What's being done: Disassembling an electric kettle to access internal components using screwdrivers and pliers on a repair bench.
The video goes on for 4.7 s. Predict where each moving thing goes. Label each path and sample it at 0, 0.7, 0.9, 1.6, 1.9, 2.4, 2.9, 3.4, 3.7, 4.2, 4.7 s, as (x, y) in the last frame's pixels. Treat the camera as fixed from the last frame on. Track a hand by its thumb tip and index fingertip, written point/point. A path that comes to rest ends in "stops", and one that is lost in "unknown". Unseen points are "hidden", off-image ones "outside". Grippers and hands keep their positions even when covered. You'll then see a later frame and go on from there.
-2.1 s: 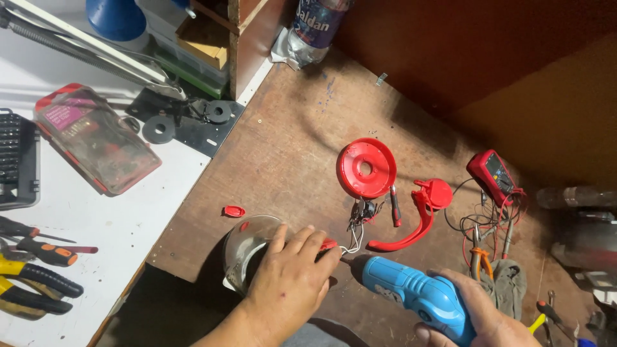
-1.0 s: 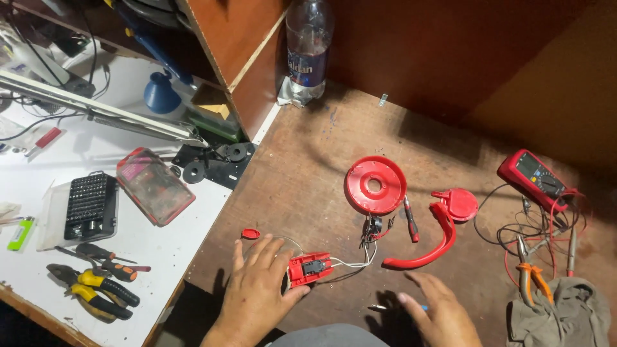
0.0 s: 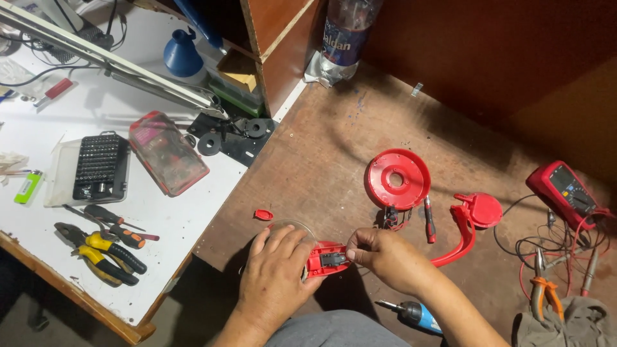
steel kettle with red handle: (294, 255) (296, 254) (295, 255) (298, 252) (301, 247) (295, 236) (288, 243) (279, 252) (242, 245) (209, 262) (282, 255)
black switch and connector with white wires: (364, 247) (363, 247) (366, 248) (396, 216) (391, 212) (387, 178) (397, 158) (408, 151) (407, 161) stops
round red kettle base: (397, 179) (397, 179) (397, 179) (398, 177) (395, 177) (390, 130) (402, 110) (407, 111) stops
left hand: (323, 273)/(312, 242) (326, 271)/(314, 246) (323, 270)/(314, 244) (316, 277)/(309, 247) (334, 280)/(309, 247) (308, 249)/(307, 245) unknown
right hand: (348, 253)/(353, 261) (349, 259)/(356, 265) (352, 258)/(358, 265) (396, 198)/(402, 203) (390, 183)/(395, 187) (384, 133)/(387, 137) (398, 113)/(398, 117) (404, 148)/(405, 144) (340, 274)/(337, 266) (360, 262)/(366, 265) (407, 312)/(399, 302)

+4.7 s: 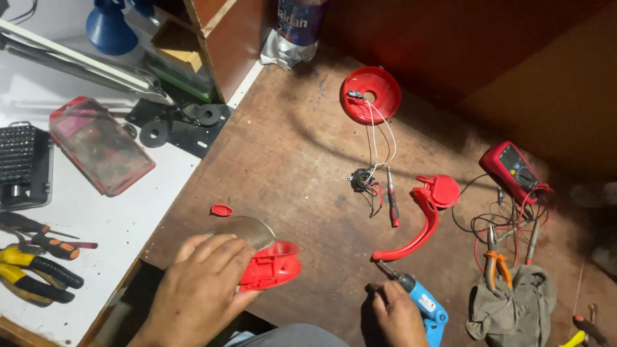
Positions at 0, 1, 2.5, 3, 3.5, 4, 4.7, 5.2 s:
blue cordless screwdriver: (424, 303) (424, 303) (424, 303) (424, 303) (424, 303) (424, 303) (458, 317) outside
steel kettle with red handle: (243, 256) (274, 222) (263, 266) (254, 265) (272, 265) (274, 269) (288, 277) (289, 277)
small red oval cap: (221, 210) (315, 137) (356, 109) stops
curved red handle cover: (425, 232) (425, 232) (435, 219) (431, 214) stops
left hand: (260, 290)/(253, 249) (316, 143)/(318, 133) (268, 302)/(262, 273) (273, 291)/(262, 285) (251, 283)/(252, 255) (250, 293)/(245, 264) (316, 334)/(288, 303) (318, 333)/(283, 310)
right hand: (377, 298)/(369, 289) (400, 118)/(398, 110) (458, 207)/(463, 205) (346, 289)/(345, 254) (331, 287)/(331, 242) (345, 302)/(344, 263) (450, 333)/(450, 336) outside

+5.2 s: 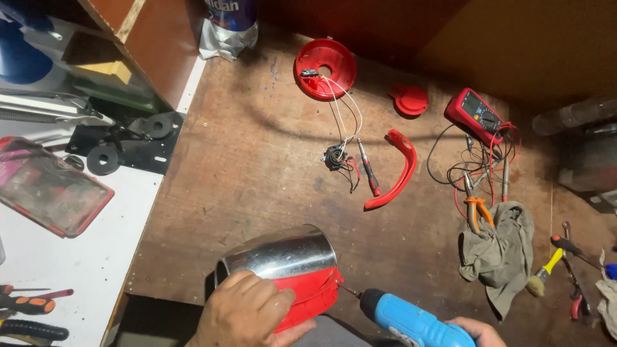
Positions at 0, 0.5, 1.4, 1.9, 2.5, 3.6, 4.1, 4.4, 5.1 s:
blue cordless screwdriver: (415, 321) (420, 324) (424, 320) (424, 321) (420, 320) (418, 312) (421, 310) (432, 294) (409, 234)
steel kettle with red handle: (281, 270) (280, 270) (282, 271) (284, 270) (284, 271) (285, 273) (288, 272) (293, 269) (300, 260)
left hand: (319, 319)/(279, 306) (318, 320)/(273, 311) (327, 318)/(281, 314) (329, 316)/(284, 312) (332, 321)/(288, 313) (334, 323)/(292, 316) (338, 320)/(299, 313) (341, 307)/(305, 301) (321, 280)/(293, 271)
right hand: (446, 338)/(437, 320) (451, 342)/(442, 325) (451, 332)/(441, 307) (446, 339)/(440, 308) outside/(439, 304) (443, 340)/(436, 296) (430, 346)/(444, 293) (443, 323)/(451, 285) (408, 242)/(420, 225)

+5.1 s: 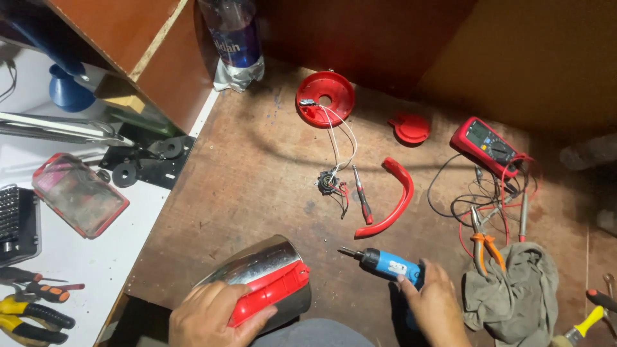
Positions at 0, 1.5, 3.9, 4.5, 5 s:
steel kettle with red handle: (258, 282) (276, 278) (251, 282) (261, 269) (256, 271)
left hand: (276, 304)/(249, 292) (276, 315)/(234, 272) (274, 320)/(264, 268) (266, 320)/(231, 249) (272, 299)/(266, 258)
right hand: (399, 277)/(415, 260) (322, 280)/(318, 269) unknown

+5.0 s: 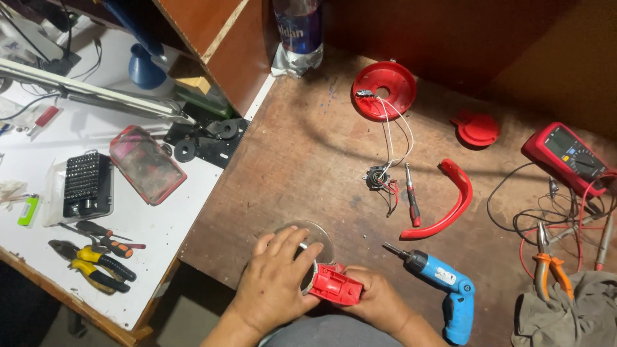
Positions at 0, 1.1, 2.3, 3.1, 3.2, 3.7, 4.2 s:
steel kettle with red handle: (305, 260) (307, 261) (314, 266) (313, 271) (313, 271) (316, 256) (305, 254)
left hand: (320, 291)/(318, 250) (325, 292)/(321, 249) (327, 301)/(310, 236) (340, 254)/(323, 242) (339, 253)/(323, 240) (326, 277)/(305, 266) (281, 271)/(289, 269)
right hand: (328, 302)/(341, 299) (332, 304)/(337, 270) (351, 283)/(353, 259) (369, 244)/(357, 242) (368, 244)/(355, 241) (356, 280)/(360, 244) (313, 305)/(319, 249)

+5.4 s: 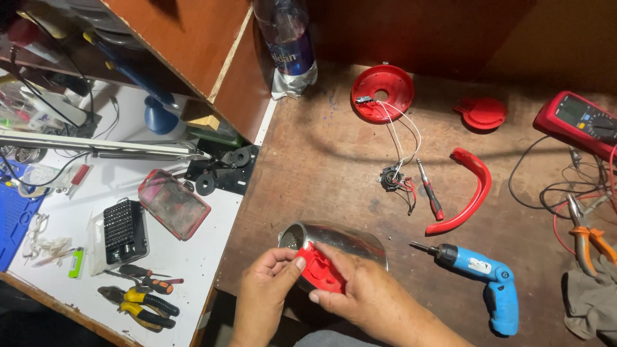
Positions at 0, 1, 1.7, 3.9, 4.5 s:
steel kettle with red handle: (333, 254) (328, 252) (312, 248) (303, 239) (331, 253)
left hand: (302, 260)/(304, 257) (315, 275)/(309, 270) (331, 273)/(316, 275) (278, 267)/(287, 253) (328, 235)/(324, 219)
right hand: (313, 298)/(315, 243) (330, 308)/(330, 258) (342, 302)/(335, 255) (439, 141)/(444, 133) (488, 288)/(496, 284)

